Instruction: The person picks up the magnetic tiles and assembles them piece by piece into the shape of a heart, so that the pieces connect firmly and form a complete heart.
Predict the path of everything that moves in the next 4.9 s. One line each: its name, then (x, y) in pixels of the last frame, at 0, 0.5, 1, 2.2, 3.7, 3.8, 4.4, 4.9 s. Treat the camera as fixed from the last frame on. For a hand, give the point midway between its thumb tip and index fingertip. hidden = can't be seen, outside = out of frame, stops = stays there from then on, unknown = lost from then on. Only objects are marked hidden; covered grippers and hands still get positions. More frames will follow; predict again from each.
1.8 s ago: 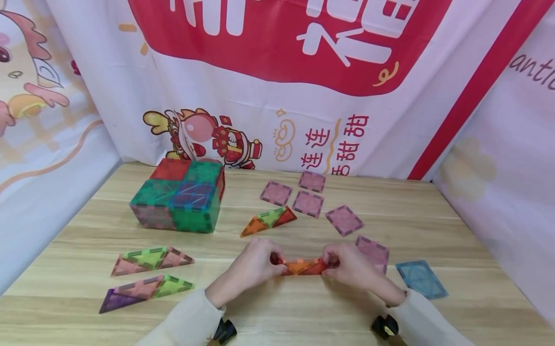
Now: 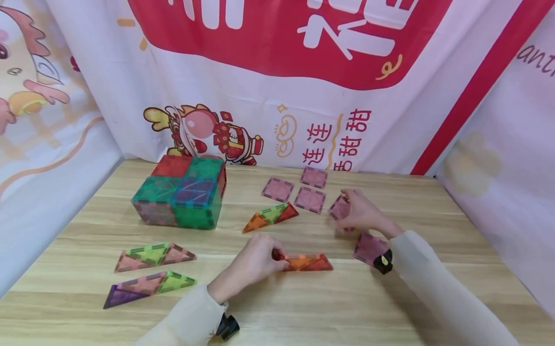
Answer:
orange, green and red tile trapezoid: (271, 216) (271, 216) (271, 216) (271, 216) (279, 216) (285, 221) (295, 228) (294, 229)
pink square tile: (341, 210) (334, 237) (328, 248) (323, 243) stops
left hand: (285, 263) (283, 262) (283, 263) (283, 263) (267, 219) (274, 222) (285, 228) (280, 231)
right hand: (335, 208) (326, 236) (320, 246) (311, 239) stops

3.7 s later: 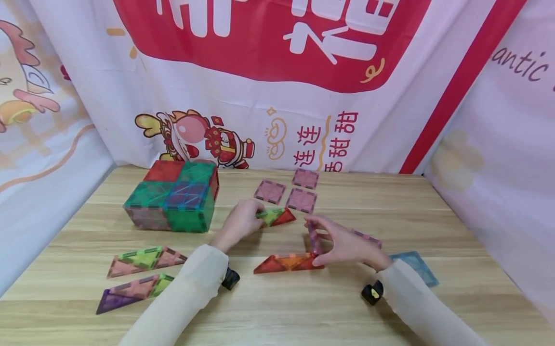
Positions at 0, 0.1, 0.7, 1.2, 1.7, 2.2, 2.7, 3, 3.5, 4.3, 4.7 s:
orange, green and red tile trapezoid: (271, 217) (276, 222) (286, 228) (286, 229) (285, 229) (285, 229) (285, 229) (285, 229) (285, 229) (270, 231) (269, 231)
pink square tile: (301, 200) (301, 200) (301, 200) (301, 200) (301, 200) (301, 200) (301, 200) (299, 199) (303, 197) (289, 238) (290, 237)
left hand: (259, 220) (266, 223) (277, 229) (272, 232) (266, 231) stops

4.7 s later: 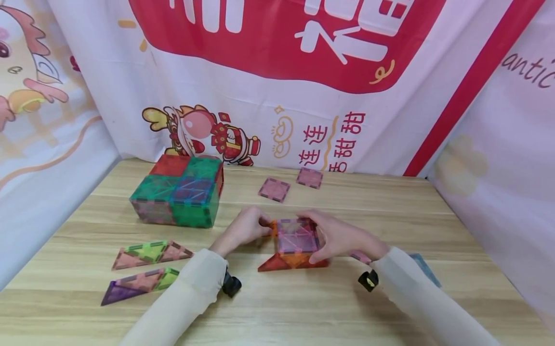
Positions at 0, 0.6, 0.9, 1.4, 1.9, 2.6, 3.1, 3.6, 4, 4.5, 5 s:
red triangle tile: (316, 263) (316, 263) (316, 263) (316, 263) (316, 263) (316, 263) (316, 263) (325, 262) (326, 229) (329, 216) (331, 212)
red and orange triangle tile pair: (285, 261) (285, 261) (285, 261) (285, 261) (285, 261) (285, 261) (285, 261) (295, 258) (298, 221) (303, 209) (306, 204)
orange, green and red tile trapezoid: (275, 229) (284, 227) (284, 227) (284, 227) (284, 227) (284, 227) hidden hidden hidden (308, 229) (309, 225)
pink square tile: (296, 235) (303, 235) (308, 235) (308, 235) (308, 234) (307, 235) (307, 236) (308, 232) (308, 205) hidden hidden
pink square tile: (274, 189) (274, 189) (278, 190) (279, 193) (277, 194) (271, 227) (276, 239) (279, 236) (272, 224) (278, 218) (281, 214)
left hand: (269, 231) (264, 197) (271, 187) (275, 191) (273, 196) (272, 228) (277, 238) (283, 234) (286, 209) (288, 204) (292, 198)
right hand: (297, 236) (305, 236) (308, 237) (308, 237) (309, 236) (308, 236) (310, 236) (315, 234) (318, 212) (319, 207) (320, 203)

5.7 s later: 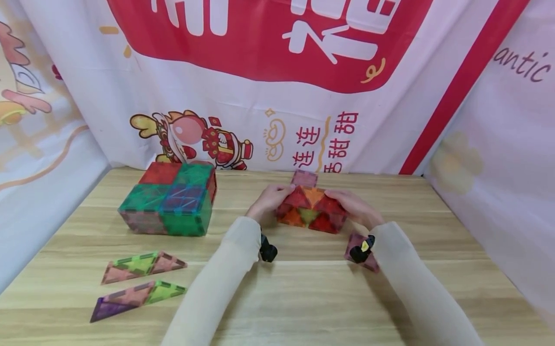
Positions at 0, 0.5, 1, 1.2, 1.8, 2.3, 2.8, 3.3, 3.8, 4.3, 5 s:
red triangle tile: (330, 205) (329, 204) (329, 204) (329, 204) (329, 204) (329, 204) (329, 204) (329, 204) (329, 204) (326, 207) (271, 193)
red and orange triangle tile pair: (305, 198) (304, 197) (304, 197) (304, 197) (304, 197) (304, 197) (304, 197) (304, 197) (304, 197) (302, 198) (276, 212)
orange, green and red tile trapezoid: (308, 217) (308, 219) (308, 219) (308, 219) (308, 219) (308, 219) (308, 219) (308, 219) (308, 219) (305, 221) (270, 237)
pink square tile: (282, 208) (283, 207) (283, 207) (283, 207) (283, 207) (283, 207) (283, 207) (283, 207) (283, 207) (280, 207) (280, 240)
multicolored magnetic tile box: (170, 198) (170, 198) (170, 198) (170, 198) (172, 200) (175, 199) (198, 204) (208, 209) stops
left hand: (290, 189) (257, 176) (193, 169) (163, 174) (144, 197) (148, 195) (169, 197) (180, 201) stops
right hand: (319, 194) (307, 177) (251, 186) (227, 195) (197, 209) (199, 212) (219, 222) (253, 213) (314, 186) (316, 194) (283, 207)

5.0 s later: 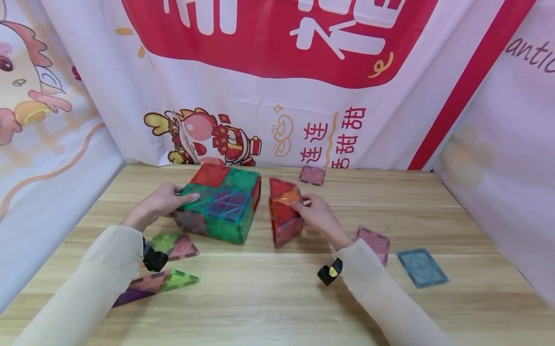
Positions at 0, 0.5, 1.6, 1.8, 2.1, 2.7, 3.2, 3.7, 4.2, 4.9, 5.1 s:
red triangle tile: (279, 187) (268, 185) (266, 163) (265, 159) stops
red and orange triangle tile pair: (284, 206) (264, 204) (276, 176) (278, 171) (278, 167) stops
pink square tile: (289, 233) (264, 230) (281, 198) (284, 193) (284, 188) stops
multicolored magnetic tile box: (219, 202) (218, 202) (233, 190) (237, 188) stops
purple, pink and green tile trapezoid: (153, 284) (153, 284) (153, 284) (153, 284) (153, 284) (153, 284) (153, 284) (153, 284) (153, 284) (163, 277) (175, 271)
left hand: (192, 196) (194, 201) (209, 183) (210, 179) (211, 180) (211, 182) (207, 188) (182, 209) (155, 275) (171, 280) (182, 274)
right hand: (291, 201) (273, 203) (279, 179) (282, 174) (282, 169) (282, 167) (283, 168) (284, 169) (293, 170) (336, 203) (348, 220)

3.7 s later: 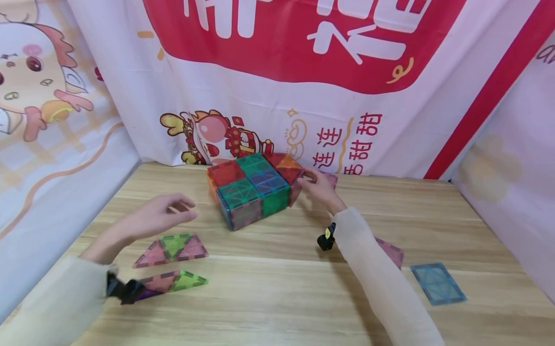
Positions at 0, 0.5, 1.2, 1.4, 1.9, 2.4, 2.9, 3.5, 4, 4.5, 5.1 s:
purple, pink and green tile trapezoid: (162, 284) (162, 284) (172, 278) (184, 272) (222, 260) (270, 244) (298, 234) (303, 233) (296, 235) stops
pink square tile: (390, 254) (390, 254) (390, 254) (382, 259) (380, 255) (365, 249) (332, 247) (327, 249) stops
left hand: (194, 210) (165, 274) (180, 280) (191, 275) (227, 262) (270, 246) (297, 235) (302, 234) (275, 225) (185, 232) (171, 250)
right hand: (295, 174) (305, 175) (348, 211) (360, 229) (368, 249) (351, 246) (321, 241) (315, 246) stops

